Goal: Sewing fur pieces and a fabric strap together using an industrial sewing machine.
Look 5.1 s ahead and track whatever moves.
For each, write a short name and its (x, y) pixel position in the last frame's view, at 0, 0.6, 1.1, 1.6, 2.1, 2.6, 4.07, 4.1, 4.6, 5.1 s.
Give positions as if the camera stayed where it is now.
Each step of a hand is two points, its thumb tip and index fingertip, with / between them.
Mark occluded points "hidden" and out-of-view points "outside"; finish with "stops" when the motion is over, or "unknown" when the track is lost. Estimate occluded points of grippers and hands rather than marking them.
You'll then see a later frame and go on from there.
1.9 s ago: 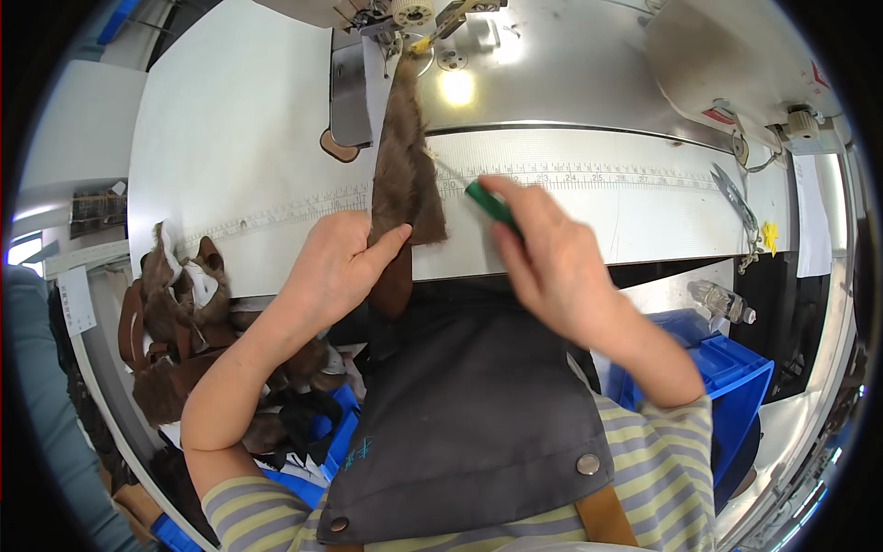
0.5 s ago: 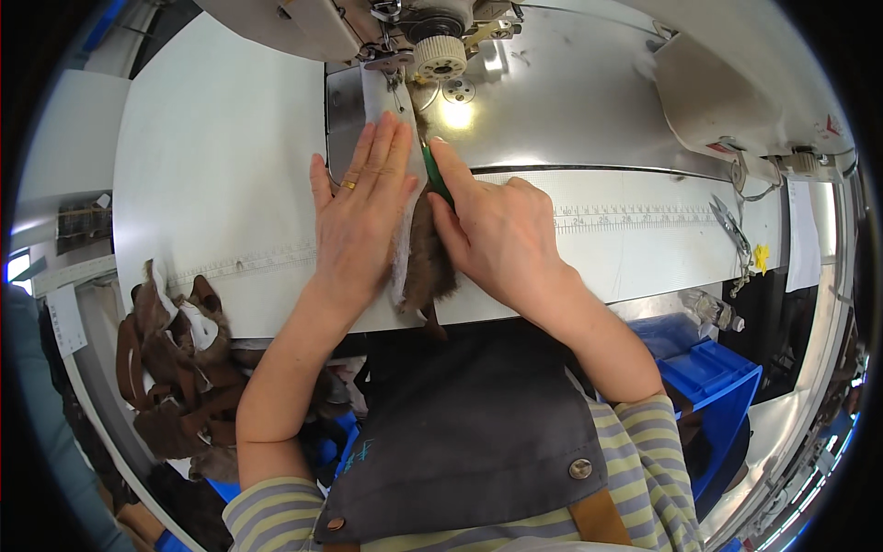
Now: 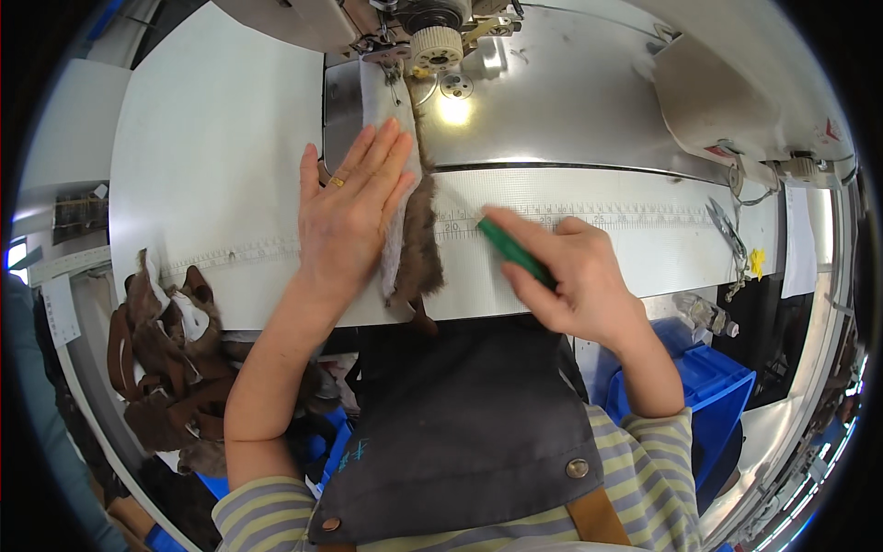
green-handled awl: (502, 241) (447, 223) (446, 204) (477, 197) (441, 233) (459, 174) (469, 196) (472, 219) (434, 290) (433, 175)
brown fur piece with strap: (410, 207) (409, 206) (412, 191) (407, 165) (399, 157) (401, 150) (400, 129) (400, 131) (400, 123) (395, 118)
left hand: (398, 177)/(406, 136) (404, 177)/(404, 138) (400, 169)/(402, 128) (398, 181)/(399, 141) (390, 185)/(404, 148) (393, 188)/(403, 155) (394, 167)/(391, 142) (391, 165)/(389, 142) (392, 164)/(395, 138) (389, 168)/(395, 135)
right hand: (511, 262)/(493, 208) (465, 234)/(444, 180) (474, 227)/(443, 175) (482, 232)/(488, 174) (459, 257)/(440, 198) (468, 204)/(470, 153) (473, 234)/(473, 177) (479, 248)/(477, 192) (468, 315)/(440, 270) (434, 206)/(445, 153)

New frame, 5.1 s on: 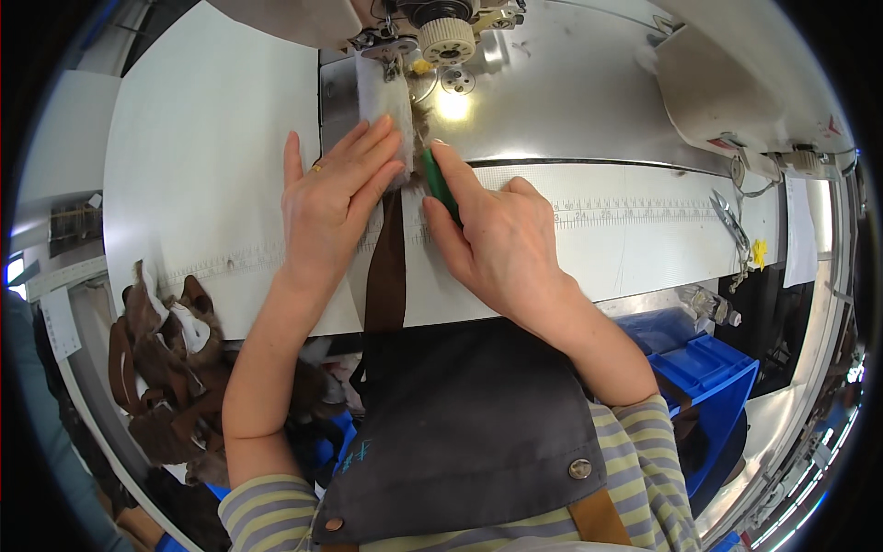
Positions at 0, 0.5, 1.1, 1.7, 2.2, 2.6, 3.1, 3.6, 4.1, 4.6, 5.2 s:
green-handled awl: (435, 175) (502, 199) (440, 210) (455, 152) (428, 215) (569, 146) (615, 125) (617, 121) (623, 123) (634, 87) (621, 103)
brown fur piece with strap: (393, 117) (393, 119) (392, 120) (383, 101) (389, 91) (379, 87) (374, 87) (390, 84) (141, 470) (235, 469) (235, 469)
left hand: (388, 169)/(394, 135) (388, 172)/(397, 141) (388, 175)/(395, 148) (378, 128)/(387, 107) (369, 148)/(396, 118) (370, 136)/(386, 108) (289, 120)/(315, 117) outside (88, 438)/(77, 415) (167, 447)/(137, 426) (145, 448)/(127, 433)
right hand: (437, 207)/(446, 151) (511, 228)/(509, 176) (463, 238)/(437, 181) (469, 195)/(452, 128) (452, 246)/(426, 185) (566, 177)/(573, 125) (613, 151)/(620, 108) (614, 146)/(622, 101) (624, 134)/(628, 93) (634, 94)/(641, 62) (627, 109)/(633, 76)

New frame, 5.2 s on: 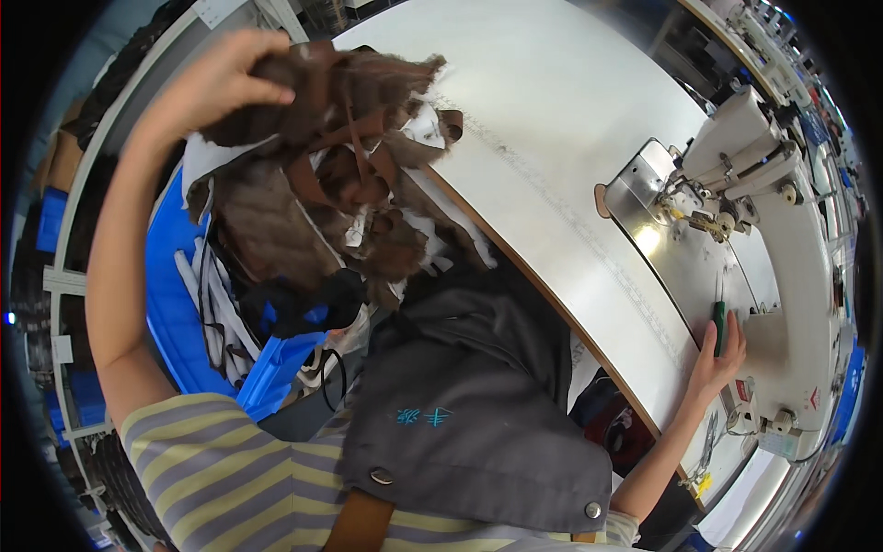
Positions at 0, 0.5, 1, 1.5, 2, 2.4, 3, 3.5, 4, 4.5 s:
brown fur piece with strap: (283, 103) (780, 409) (679, 393) (660, 385) (638, 322) (631, 326) (623, 325) (616, 326) (607, 324) (605, 319)
left hand: (271, 94)/(282, 69) (803, 405)/(812, 392) (716, 354)/(719, 357) (700, 351)/(709, 340) (662, 314)/(654, 318) (647, 299)/(645, 302) (629, 299)/(621, 306) (635, 291)/(628, 305) (607, 296)/(638, 311) (606, 297)/(632, 314)
right hand: (717, 324)/(732, 313) (813, 446)/(810, 348) (624, 486)/(639, 462) (663, 392)/(663, 380) (636, 353)/(646, 341) (604, 386)/(675, 368) (591, 344)/(612, 329) (563, 316)/(612, 295) (603, 337)/(628, 333) (602, 336)/(622, 332)

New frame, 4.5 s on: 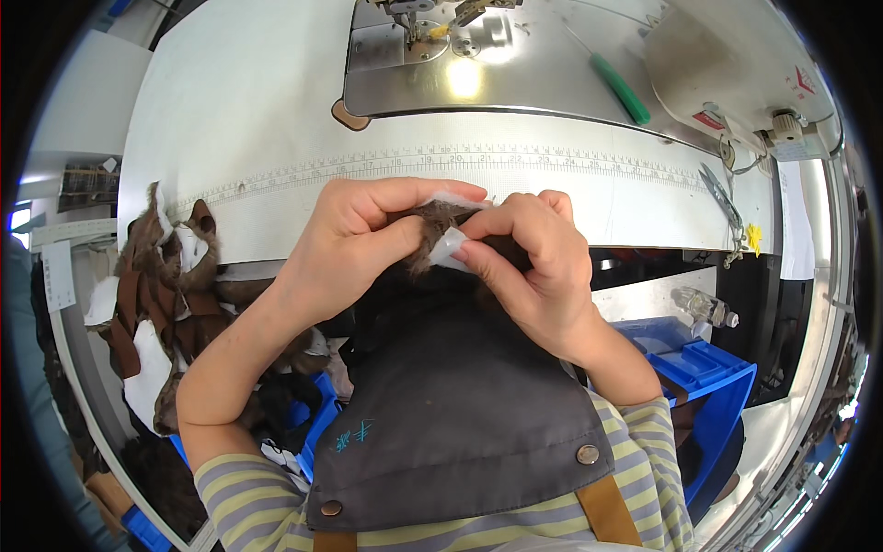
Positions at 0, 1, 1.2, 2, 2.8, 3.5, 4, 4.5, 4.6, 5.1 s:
brown fur piece with strap: (448, 235) (464, 262) (460, 258) (393, 189) (408, 172) (402, 171) (405, 167) (408, 168) (410, 170) (407, 163)
left hand: (417, 221)/(471, 199) (443, 255)/(445, 226) (440, 240)/(441, 224) (410, 74)/(410, 70) (375, 95)/(400, 68) (366, 95)/(394, 56) (374, 80)/(401, 52) (381, 61)/(396, 47) (381, 68)/(397, 53) (396, 172)/(410, 179)
right hand: (464, 252)/(474, 235) (463, 255)/(482, 246) (469, 260)/(477, 239) (430, 114)/(407, 96) (439, 103)/(424, 81) (425, 93)/(416, 74) (433, 84)/(427, 73) (430, 81)/(432, 76) (437, 91)/(421, 71) (477, 113)/(473, 135)

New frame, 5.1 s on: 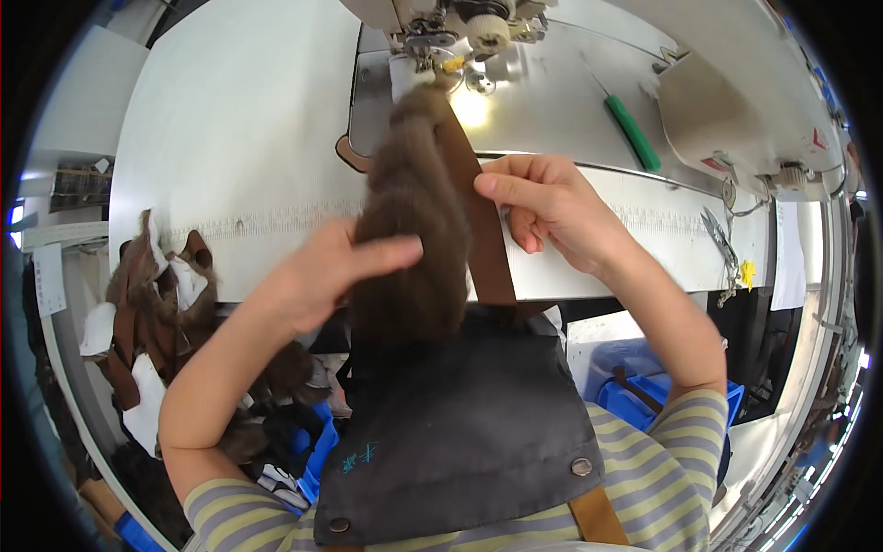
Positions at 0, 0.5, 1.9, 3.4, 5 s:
green-handled awl: (625, 121) (625, 121) (625, 121) (449, 163) (463, 239)
brown fur piece with strap: (417, 214) (421, 270) (414, 266) (424, 230) (423, 229)
left hand: (406, 226)/(418, 227) (423, 353)/(429, 338) (368, 189)/(372, 139) (409, 192)/(423, 141) (416, 198)/(428, 160)
right hand: (491, 164)/(484, 185) (414, 405)/(444, 406) (412, 319)/(393, 319) (451, 194)/(463, 143) (486, 278)/(468, 215)

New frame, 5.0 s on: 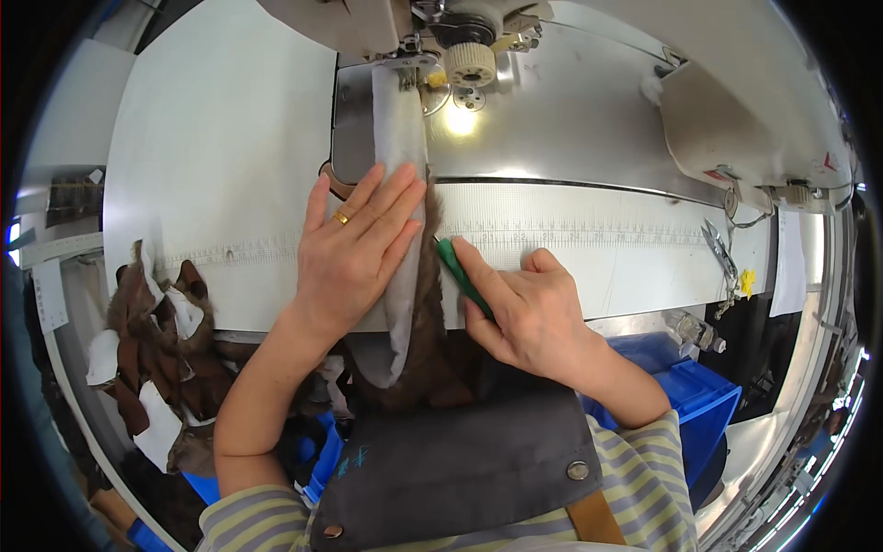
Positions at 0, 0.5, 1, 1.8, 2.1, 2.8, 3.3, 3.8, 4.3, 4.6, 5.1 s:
green-handled awl: (455, 265) (465, 217) (447, 200) (454, 192) (466, 205) (453, 308) (507, 289) (411, 372) (471, 300) (502, 246) (437, 218)
brown fur piece with strap: (414, 255) (413, 232) (420, 240) (409, 230) (403, 227) (403, 239) (405, 236) (408, 249) (407, 237) (412, 247) (413, 251)
left hand: (407, 222)/(417, 183) (409, 168)/(412, 126) (412, 192)/(416, 143) (409, 157)/(417, 119) (398, 157)/(417, 115) (401, 208)/(415, 167) (395, 209)/(412, 168) (390, 210)/(401, 160) (399, 214)/(405, 168) (401, 218)/(409, 169) (405, 220)/(415, 168)
right hand: (480, 302)/(460, 242) (482, 257)/(476, 200) (458, 240)/(465, 179) (484, 239)/(461, 174) (467, 257)/(471, 193) (474, 328)/(451, 269) (519, 327)/(511, 270) (435, 355)/(436, 344) (469, 314)/(473, 280) (503, 272)/(508, 222) (448, 246)/(445, 196)

